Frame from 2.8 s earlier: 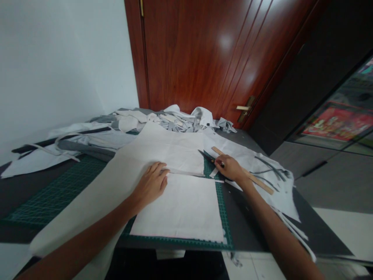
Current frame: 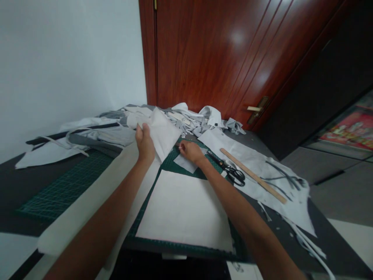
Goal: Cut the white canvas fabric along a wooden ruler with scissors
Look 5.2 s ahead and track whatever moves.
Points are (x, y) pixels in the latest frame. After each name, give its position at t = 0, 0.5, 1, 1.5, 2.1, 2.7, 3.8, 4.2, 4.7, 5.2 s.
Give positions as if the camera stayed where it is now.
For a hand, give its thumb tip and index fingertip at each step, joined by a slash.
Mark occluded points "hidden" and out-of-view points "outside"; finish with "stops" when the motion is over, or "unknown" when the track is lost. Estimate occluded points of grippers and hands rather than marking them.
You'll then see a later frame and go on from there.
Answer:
wooden ruler: (252, 175) (252, 175) (254, 171) (262, 163) (225, 179) (221, 183) (260, 171) (222, 189) (206, 200) (201, 197)
pink tailor's chalk: (179, 145) (247, 160) hidden hidden (252, 167) stops
small rectangular white canvas piece: (185, 208) (185, 208) (185, 208) (185, 208) (192, 212) (187, 213) (174, 187) (186, 190) (185, 190) (188, 174)
right hand: (181, 148)/(181, 148) (243, 159)/(242, 158) (247, 165)/(246, 162) (245, 163)/(245, 159) (214, 181)/(211, 176) (211, 184)/(208, 178) (229, 167)/(225, 168) (214, 191)/(211, 190) (202, 206)/(202, 202) (193, 202)/(191, 190)

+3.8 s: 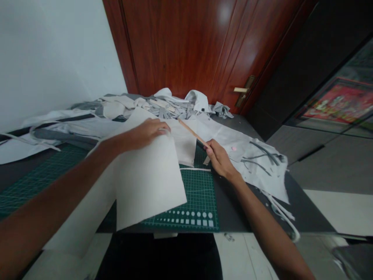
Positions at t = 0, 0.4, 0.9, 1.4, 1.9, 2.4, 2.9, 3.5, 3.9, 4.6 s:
wooden ruler: (204, 143) (188, 170) (177, 183) (174, 180) (175, 183) (175, 186) (172, 189) (171, 190) (173, 191) (173, 193)
small rectangular white canvas piece: (149, 175) (168, 177) (169, 177) (173, 162) stops
left hand: (165, 132)/(167, 135) (187, 145)/(191, 138) (172, 152)/(171, 152) (175, 142)/(178, 136) (156, 184)/(160, 181) (153, 186)/(158, 183) (152, 187)/(158, 184) (151, 189)/(158, 187) stops
right hand: (207, 150)/(204, 152) (194, 175)/(192, 174) (183, 190)/(185, 186) (174, 188)/(173, 177) (186, 189)/(185, 180) (189, 189)/(187, 184) (188, 192)/(186, 187) (189, 194)/(186, 188) (189, 194)/(187, 189) (192, 192)/(191, 191)

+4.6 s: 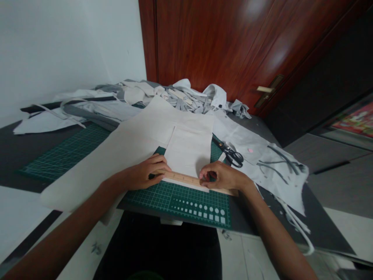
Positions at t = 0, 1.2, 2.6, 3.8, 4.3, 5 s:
pink tailor's chalk: (251, 150) (251, 150) (251, 150) hidden (254, 146) (170, 167)
left hand: (164, 176)/(171, 175) (164, 177)/(167, 178) (161, 170)/(168, 175) (159, 167)/(169, 173) (162, 167)/(168, 167) (165, 169)/(162, 172)
right hand: (203, 185)/(202, 184) (204, 187)/(202, 184) (202, 188)/(202, 185) (249, 150)/(251, 151) (250, 145)/(249, 146) (171, 169)/(171, 171)

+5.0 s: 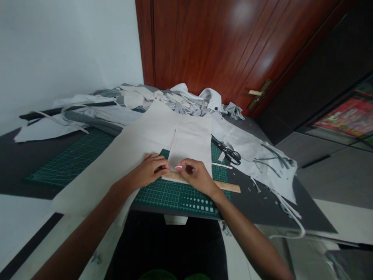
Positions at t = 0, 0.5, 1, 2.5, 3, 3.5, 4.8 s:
pink tailor's chalk: (178, 167) (198, 166) (197, 165) (162, 176) (163, 176) (165, 178) (176, 180)
right hand: (178, 169)/(177, 171) (196, 167)/(195, 169) (195, 165)/(193, 168) (161, 178)/(161, 179) (163, 179)/(166, 181) (167, 180)/(169, 182) (178, 182)/(181, 185)

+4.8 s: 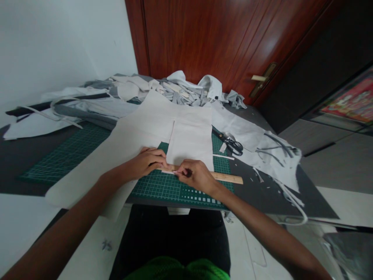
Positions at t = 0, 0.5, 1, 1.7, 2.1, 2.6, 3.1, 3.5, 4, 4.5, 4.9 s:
wooden ruler: (200, 173) (200, 174) (199, 173) (197, 173) (197, 173) (198, 172) (197, 172) (197, 172) (195, 171) (195, 167) (173, 132)
pink tailor's chalk: (175, 173) (179, 173) (185, 173) (193, 175) (198, 177) (206, 177) (214, 178) (217, 179) (239, 140) (242, 141) (235, 139)
left hand: (163, 164)/(166, 169) (163, 165)/(165, 170) (163, 164)/(165, 170) (163, 164)/(166, 169) (163, 164)/(165, 169) (162, 164)/(164, 169) (162, 164)/(164, 169) (162, 164)/(163, 169) (165, 170)/(167, 164) (163, 164)/(159, 164) (151, 143)/(149, 141)
right hand: (178, 174)/(181, 177) (182, 175)/(183, 178) (187, 176)/(189, 179) (194, 177)/(196, 180) (200, 178)/(203, 182) (207, 179)/(209, 182) (215, 180)/(217, 183) (218, 180)/(222, 184) (236, 138)/(237, 142) (243, 142)/(240, 143) (236, 145)/(234, 144)

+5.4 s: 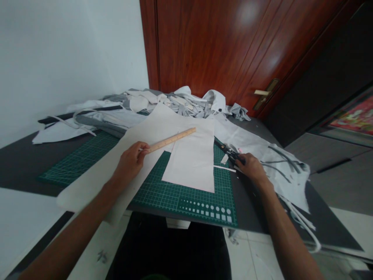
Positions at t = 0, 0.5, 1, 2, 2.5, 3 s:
wooden ruler: (168, 142) (150, 137) (145, 140) (145, 140) (145, 140) hidden
black tailor's scissors: (231, 154) (229, 153) (231, 154) (240, 153) (244, 149) (248, 146)
small rectangular white canvas piece: (192, 159) (192, 159) (192, 159) (198, 156) (181, 140) (157, 119)
left hand: (147, 150)/(148, 150) (134, 149)/(138, 149) (151, 157)/(154, 155) (184, 163)/(181, 171) unknown
right hand: (237, 160)/(237, 156) (237, 160)/(237, 157) (237, 163)/(239, 161) (246, 162)/(248, 160) (245, 154)/(247, 153) (247, 153)/(249, 154)

